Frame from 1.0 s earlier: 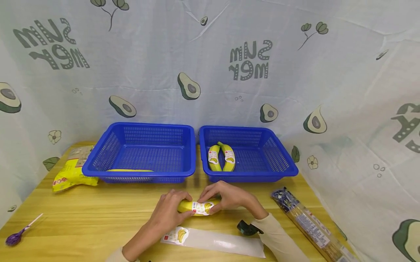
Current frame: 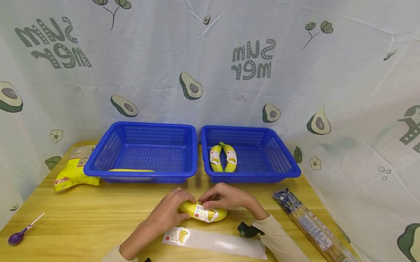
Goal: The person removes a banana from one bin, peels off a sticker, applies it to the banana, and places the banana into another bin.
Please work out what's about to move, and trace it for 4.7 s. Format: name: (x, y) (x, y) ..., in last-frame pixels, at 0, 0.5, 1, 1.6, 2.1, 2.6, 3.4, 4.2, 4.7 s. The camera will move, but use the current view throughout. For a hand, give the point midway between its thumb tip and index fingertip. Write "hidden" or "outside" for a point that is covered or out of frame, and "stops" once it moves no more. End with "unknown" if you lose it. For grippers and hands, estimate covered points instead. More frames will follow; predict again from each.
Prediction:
yellow banana with label: (203, 213) (207, 215) (211, 211) (219, 202) (222, 186) (222, 173) (225, 162) (232, 147) (236, 144)
left hand: (200, 211) (204, 208) (202, 195) (210, 192) (218, 181) (218, 174) (214, 170) stops
right hand: (209, 206) (212, 210) (216, 207) (224, 196) (228, 180) (231, 167) (233, 155) (240, 139) (244, 136)

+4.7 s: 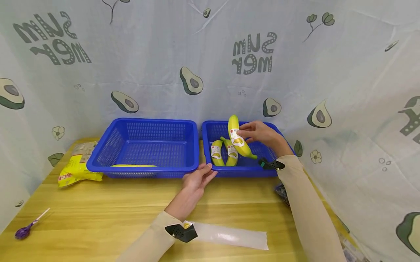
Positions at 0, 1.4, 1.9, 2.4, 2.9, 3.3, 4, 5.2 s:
yellow banana with label: (238, 139) (242, 147) (242, 150) stops
left hand: (217, 166) (217, 167) (218, 166) (217, 166) (217, 166) (217, 166) (214, 166) (175, 175)
right hand: (245, 131) (250, 142) (250, 146) (251, 150) (251, 154) (252, 153) (253, 147) (232, 135)

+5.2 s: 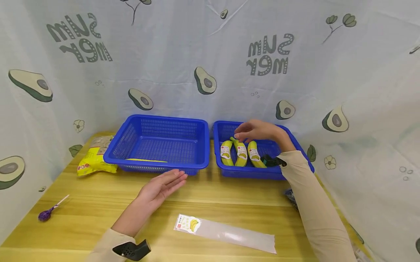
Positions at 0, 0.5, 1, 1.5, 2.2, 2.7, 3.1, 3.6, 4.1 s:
yellow banana with green tip: (147, 160) (147, 160) (147, 160) (147, 160) (147, 160) (143, 159) (171, 156) (174, 150) (172, 150)
left hand: (185, 173) (155, 169) (118, 161) (107, 157) stops
right hand: (243, 135) (232, 133) (215, 132) (187, 133) (146, 149) (135, 153) (154, 148) (170, 136) (173, 139)

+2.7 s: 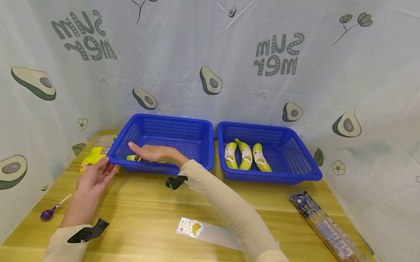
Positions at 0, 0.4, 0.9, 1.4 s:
yellow banana with green tip: (146, 160) (174, 157) (177, 151) (176, 151)
right hand: (138, 153) (157, 149) (174, 137) (177, 139)

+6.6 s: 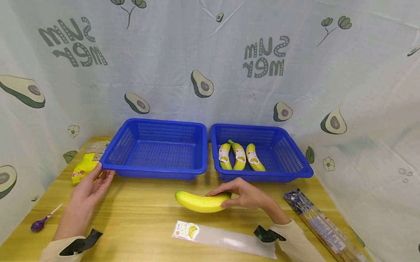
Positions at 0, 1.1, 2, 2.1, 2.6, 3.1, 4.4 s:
white banana-print sticker: (186, 231) (186, 231) (186, 231) (186, 231) (187, 230) (187, 229) (205, 219)
glossy white sticker backing strip: (224, 239) (224, 239) (224, 239) (224, 239) (225, 238) (226, 232) (234, 225)
right hand: (221, 202) (222, 208) (224, 205) (224, 205) (224, 205) (225, 204) (208, 216)

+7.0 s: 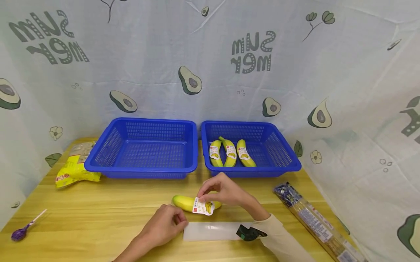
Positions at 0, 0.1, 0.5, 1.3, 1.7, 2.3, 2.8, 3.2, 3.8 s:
left hand: (194, 228) (193, 228) (196, 213) (198, 206) (197, 205) (201, 206) (201, 207) stops

